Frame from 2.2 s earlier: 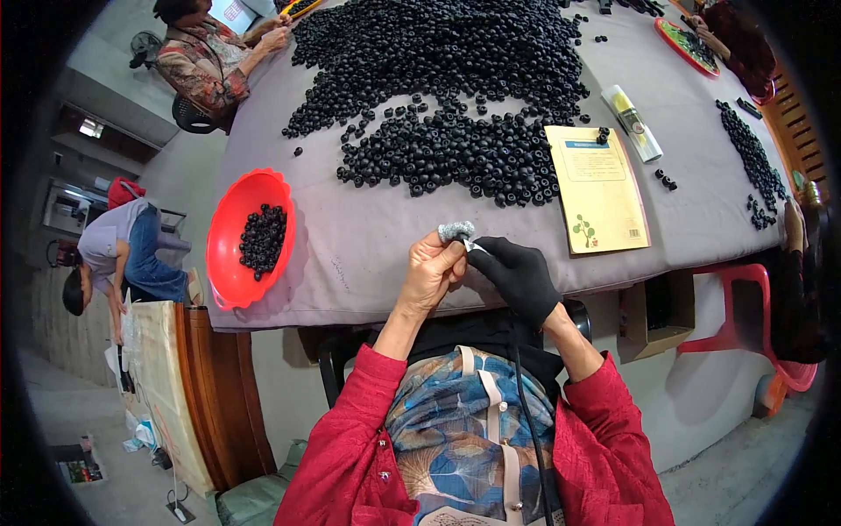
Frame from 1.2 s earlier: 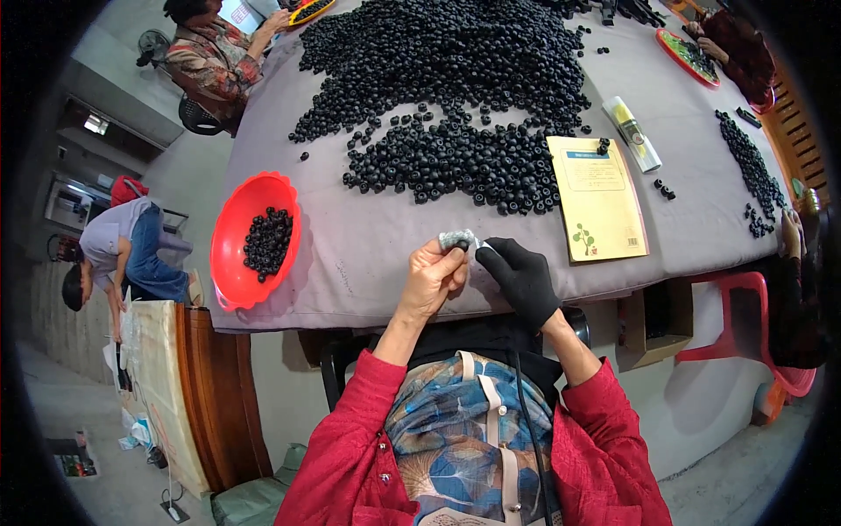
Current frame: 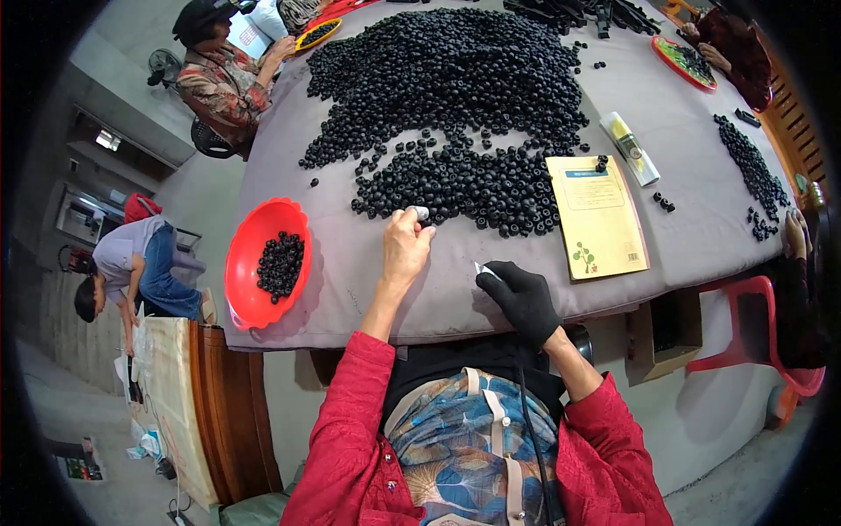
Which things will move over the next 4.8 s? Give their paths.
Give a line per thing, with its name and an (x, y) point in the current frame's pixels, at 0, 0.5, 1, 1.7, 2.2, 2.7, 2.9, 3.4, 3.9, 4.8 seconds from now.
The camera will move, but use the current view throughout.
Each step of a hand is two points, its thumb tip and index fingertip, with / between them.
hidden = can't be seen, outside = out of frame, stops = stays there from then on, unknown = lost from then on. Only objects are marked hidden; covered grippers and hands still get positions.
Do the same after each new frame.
small black plastic cap: hidden (435, 232) (460, 257) (471, 267) stops
left hand: (430, 231)/(422, 223) (436, 237)/(427, 228) (460, 256)/(463, 256) (467, 268)/(472, 261) stops

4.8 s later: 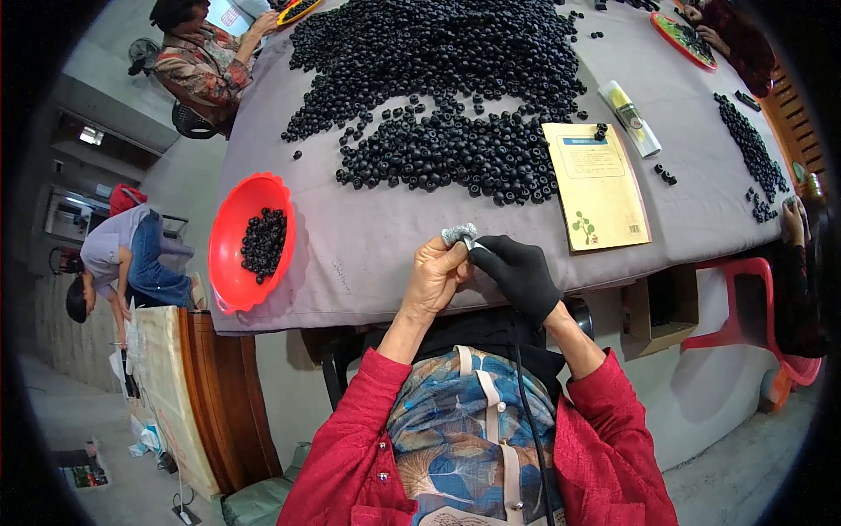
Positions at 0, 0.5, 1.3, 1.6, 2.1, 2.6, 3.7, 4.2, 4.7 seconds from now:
small metal blade: (473, 243) (474, 250) (470, 245) (469, 243) (469, 243) (469, 243) (485, 230) stops
left hand: (462, 241)/(469, 234) (458, 241)/(465, 230) (458, 241)/(465, 230) (457, 240)/(464, 229) (458, 242)/(465, 231) (458, 242)/(465, 229) (405, 224)/(403, 212) (490, 202)/(485, 187) (477, 194)/(468, 179)
right hand: (478, 261)/(473, 247) (478, 262)/(475, 252) (475, 259)/(472, 239) (475, 257)/(471, 239) (477, 255)/(472, 240) (476, 256)/(472, 241) (489, 244)/(487, 229) stops

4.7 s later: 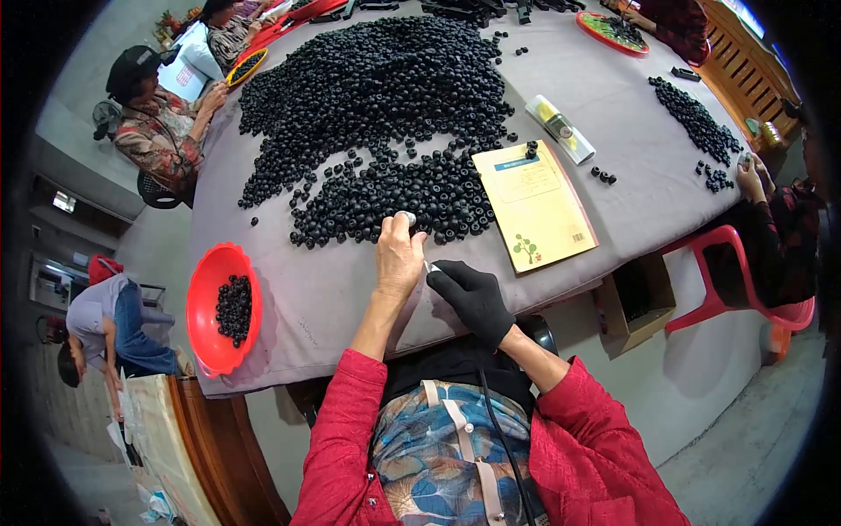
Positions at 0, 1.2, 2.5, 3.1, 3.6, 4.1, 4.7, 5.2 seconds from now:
small black plastic cap: (414, 230) (420, 268) stops
left hand: (422, 235)/(411, 223) (423, 272)/(431, 257) (416, 271)/(423, 258) (418, 272)/(422, 264) (417, 273)/(420, 261) (418, 275)/(422, 260) (420, 274)/(426, 264) (419, 274)/(420, 260)

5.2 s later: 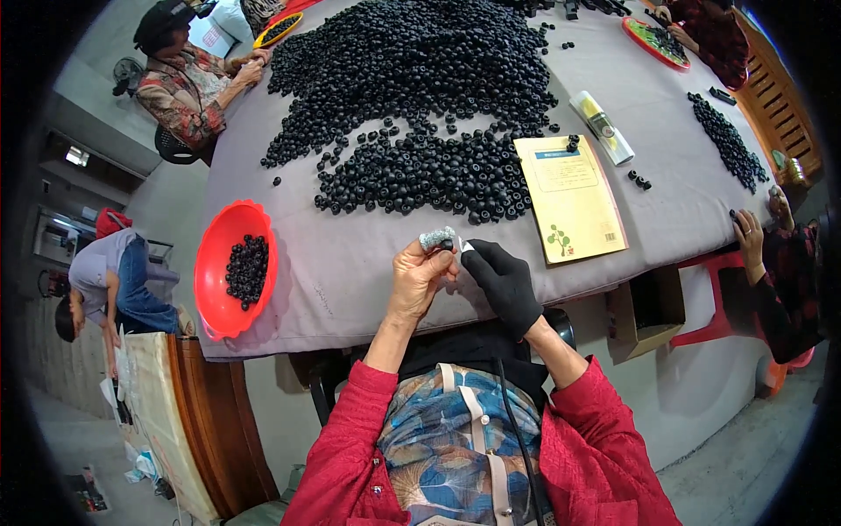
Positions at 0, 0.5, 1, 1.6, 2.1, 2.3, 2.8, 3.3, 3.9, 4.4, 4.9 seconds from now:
small metal blade: (465, 246) (455, 257) stops
right hand: (471, 258)/(465, 247) (459, 270)/(454, 250) stops

